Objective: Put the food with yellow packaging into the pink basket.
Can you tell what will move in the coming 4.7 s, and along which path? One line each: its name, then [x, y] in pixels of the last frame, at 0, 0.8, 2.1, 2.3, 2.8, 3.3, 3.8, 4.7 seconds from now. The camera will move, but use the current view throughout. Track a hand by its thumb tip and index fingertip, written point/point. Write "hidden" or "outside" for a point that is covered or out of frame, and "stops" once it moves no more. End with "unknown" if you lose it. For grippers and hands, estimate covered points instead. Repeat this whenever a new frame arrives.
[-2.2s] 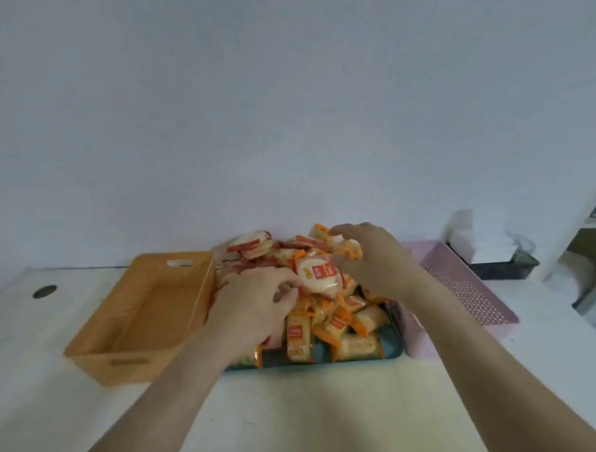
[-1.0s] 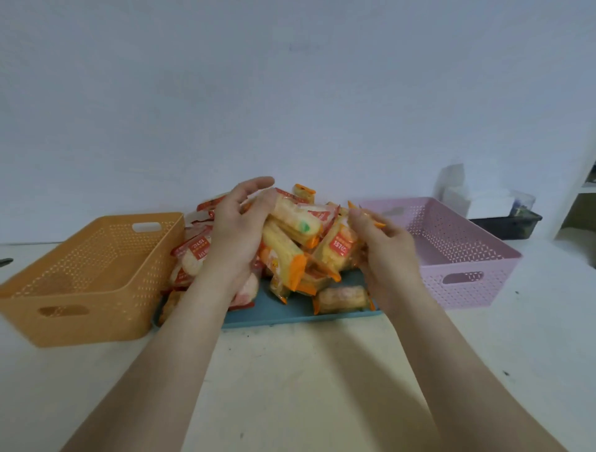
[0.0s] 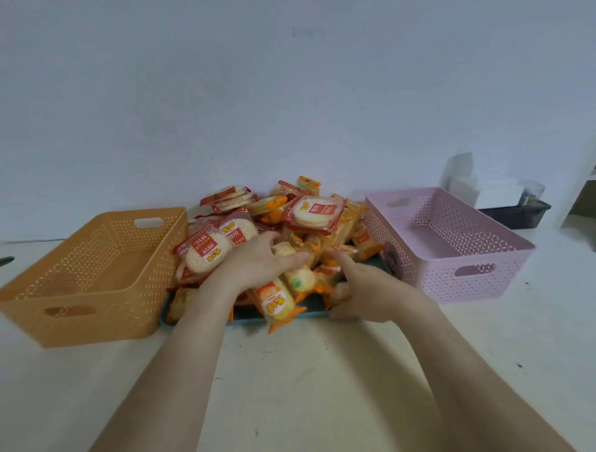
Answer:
bunch of yellow snack packets: [298, 282] [358, 178] [429, 233] [429, 233] [429, 233] [429, 233] [429, 233] hidden
bunch of yellow snack packets: hidden [342, 254] [330, 253] [328, 255] [321, 248] [315, 259] [296, 237] [427, 224]
red round rice cracker packet: [314, 212] [314, 212] [314, 212] [314, 212] [305, 198] [320, 217] [328, 199] hidden
left hand: [310, 253]/[286, 234] [345, 127]/[355, 154] [338, 259]/[298, 208] [336, 259]/[299, 221] [327, 220]/[312, 204] [312, 213]/[310, 212] [282, 192]/[273, 185] [451, 197]/[435, 165]
right hand: [327, 314]/[324, 249] [376, 195]/[374, 160] [329, 237]/[353, 206] [316, 239]/[322, 217] [338, 206]/[329, 196] [312, 252]/[311, 220] [301, 213]/[289, 216] [479, 162]/[461, 146]

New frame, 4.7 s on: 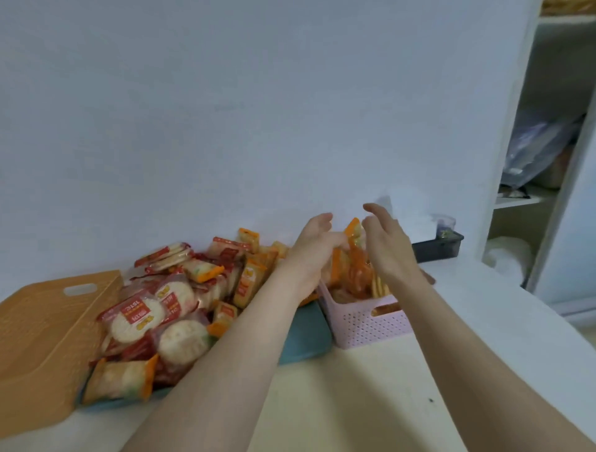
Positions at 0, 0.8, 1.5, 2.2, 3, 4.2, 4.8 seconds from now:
bunch of red rice cracker packets: [142, 317] [142, 317] [181, 323] [200, 298] [167, 241] [27, 351] [27, 351]
bunch of yellow snack packets: hidden hidden hidden hidden [208, 356] [216, 356] [245, 322]
left hand: [352, 246]/[342, 216] [256, 340]/[234, 298] [152, 334]/[150, 302] [199, 312]/[176, 283] [162, 265]/[138, 228] [152, 376]/[162, 336] [222, 281]/[213, 279]
right hand: [367, 216]/[358, 201] [253, 333]/[266, 298] [190, 329]/[199, 327] [204, 291]/[210, 280] [139, 257]/[149, 230] [212, 383]/[198, 324] [260, 280]/[253, 297]

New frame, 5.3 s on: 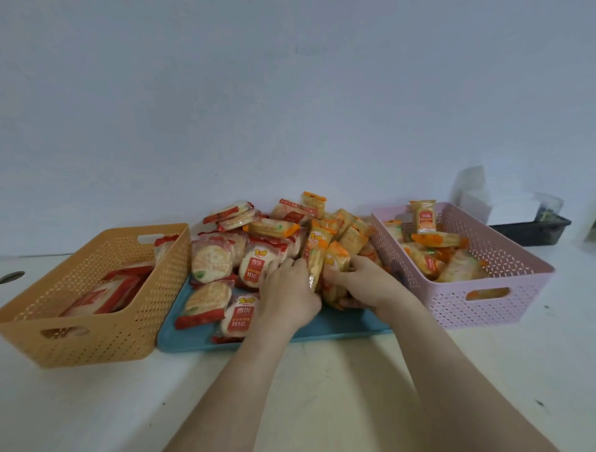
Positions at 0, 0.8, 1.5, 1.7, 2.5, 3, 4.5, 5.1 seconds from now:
pink perforated basket: [458, 266] [458, 266] [458, 266] [458, 266] [458, 266] [458, 266] [486, 273] [362, 357]
bunch of yellow snack packets: [328, 270] [429, 253] [451, 257] [451, 257] [451, 257] [451, 257] hidden hidden
bunch of yellow snack packets: [346, 240] [346, 240] [337, 252] [336, 255] [327, 272] [312, 233] [435, 254] [319, 292]
left hand: [315, 289]/[308, 272] [385, 225]/[392, 207] [335, 272]/[333, 275] [332, 266]/[327, 247] [340, 264]/[327, 261] [308, 230]/[306, 226] [386, 264]/[409, 244] [299, 310]/[309, 270]
right hand: [321, 271]/[320, 268] [451, 217]/[469, 177] [341, 259]/[355, 248] [334, 272]/[353, 259] [341, 284]/[338, 263] [328, 251]/[325, 214] [536, 236]/[527, 217] [312, 295]/[317, 252]

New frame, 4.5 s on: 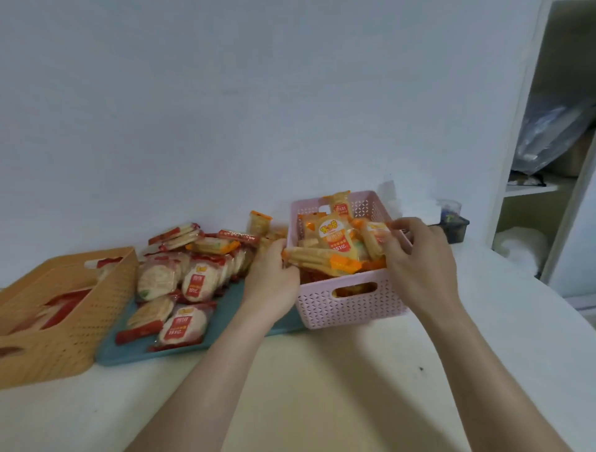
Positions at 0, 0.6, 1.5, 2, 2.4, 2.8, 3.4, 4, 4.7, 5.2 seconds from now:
pink perforated basket: [346, 263] [207, 330] stops
bunch of yellow snack packets: [326, 253] [225, 294] [235, 304] [243, 315] [242, 317] [235, 315] [236, 318] hidden hidden hidden
yellow snack packet: hidden hidden hidden hidden hidden hidden hidden [246, 341] [239, 341] [234, 338]
yellow snack packet: hidden hidden hidden hidden hidden hidden hidden [294, 303] [292, 318] [284, 318]
left hand: [287, 266]/[306, 247] [208, 312]/[213, 275] [219, 322]/[194, 321] [224, 340]/[207, 330] [219, 316]/[219, 317] [217, 326]/[204, 335] [241, 312]/[235, 315] [264, 331]/[250, 339] [267, 338]/[285, 319] [265, 335]/[268, 335]
right hand: [393, 232]/[392, 218] [209, 295]/[221, 259] [249, 293]/[231, 283] [253, 308]/[238, 289] [252, 319]/[240, 311] [254, 298]/[244, 281] [241, 324]/[254, 324] [288, 319]/[278, 273] [312, 294]/[282, 293] [281, 320]/[285, 308]

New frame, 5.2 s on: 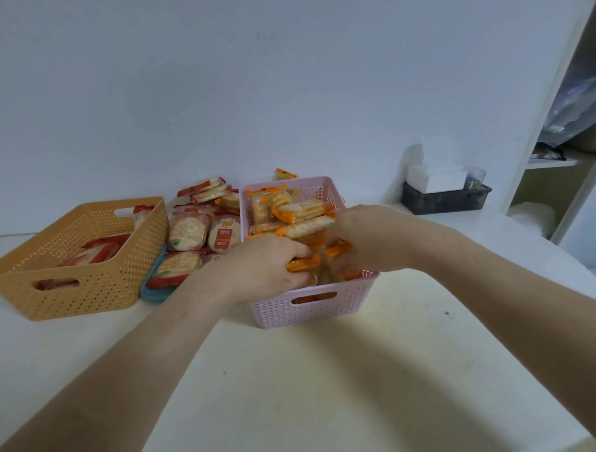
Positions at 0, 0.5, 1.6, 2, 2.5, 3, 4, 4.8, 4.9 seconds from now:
pink perforated basket: [304, 253] [304, 253] [304, 253] [304, 253] [304, 253] [306, 254] [298, 270] stops
yellow snack packet: [304, 267] [313, 277] [307, 302] stops
yellow snack packet: [339, 257] [348, 261] [349, 279] stops
yellow snack packet: hidden hidden [315, 234] [294, 203] [304, 259] [285, 241] [294, 272] hidden hidden
left hand: [316, 275]/[316, 275] [319, 261]/[303, 284] [320, 249]/[311, 224] [309, 208]/[300, 196] [313, 264]/[287, 284] [276, 222]/[287, 214] [289, 256]/[275, 278] [300, 255]/[273, 284] [302, 256]/[274, 283]
right hand: [331, 262]/[333, 252] [330, 263]/[346, 267] [332, 260]/[320, 257] [335, 242]/[324, 246] [339, 244]/[328, 255] [300, 235]/[299, 239] [293, 271]/[309, 285] [329, 253]/[309, 245] [326, 252]/[306, 237]

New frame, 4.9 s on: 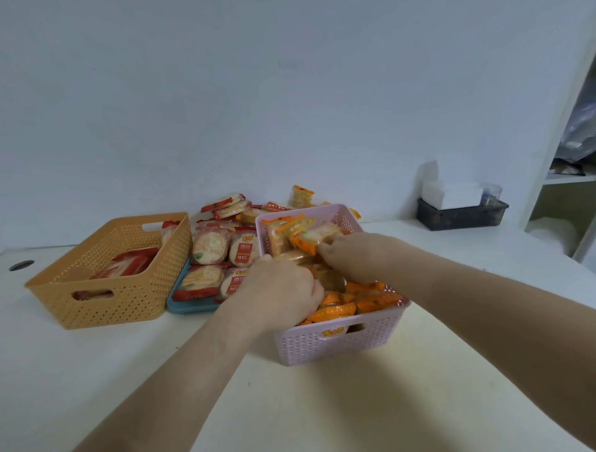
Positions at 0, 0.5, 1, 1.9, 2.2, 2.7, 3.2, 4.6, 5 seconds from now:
yellow snack packet: hidden hidden [292, 255] [305, 265] [313, 277] [326, 280] [323, 285] [294, 301] [294, 301]
yellow snack packet: hidden hidden [325, 253] [343, 230] [355, 259] [349, 269] [349, 289] hidden hidden
yellow snack packet: hidden hidden hidden hidden hidden [332, 255] [332, 255] [291, 270] [327, 283]
left hand: [324, 270]/[298, 296] [322, 279]/[303, 300] [323, 284]/[304, 308] [316, 268]/[322, 241] [330, 273]/[333, 262] [344, 283]/[334, 267] [327, 274]/[330, 257] [278, 257]/[284, 256] [299, 276]/[306, 278]
right hand: [346, 266]/[325, 251] [332, 262]/[331, 266] [329, 278]/[336, 267] [323, 252]/[319, 225] [340, 258]/[336, 241] [348, 265]/[349, 276] [349, 261]/[348, 283] [278, 279]/[279, 268] [320, 260]/[311, 259]

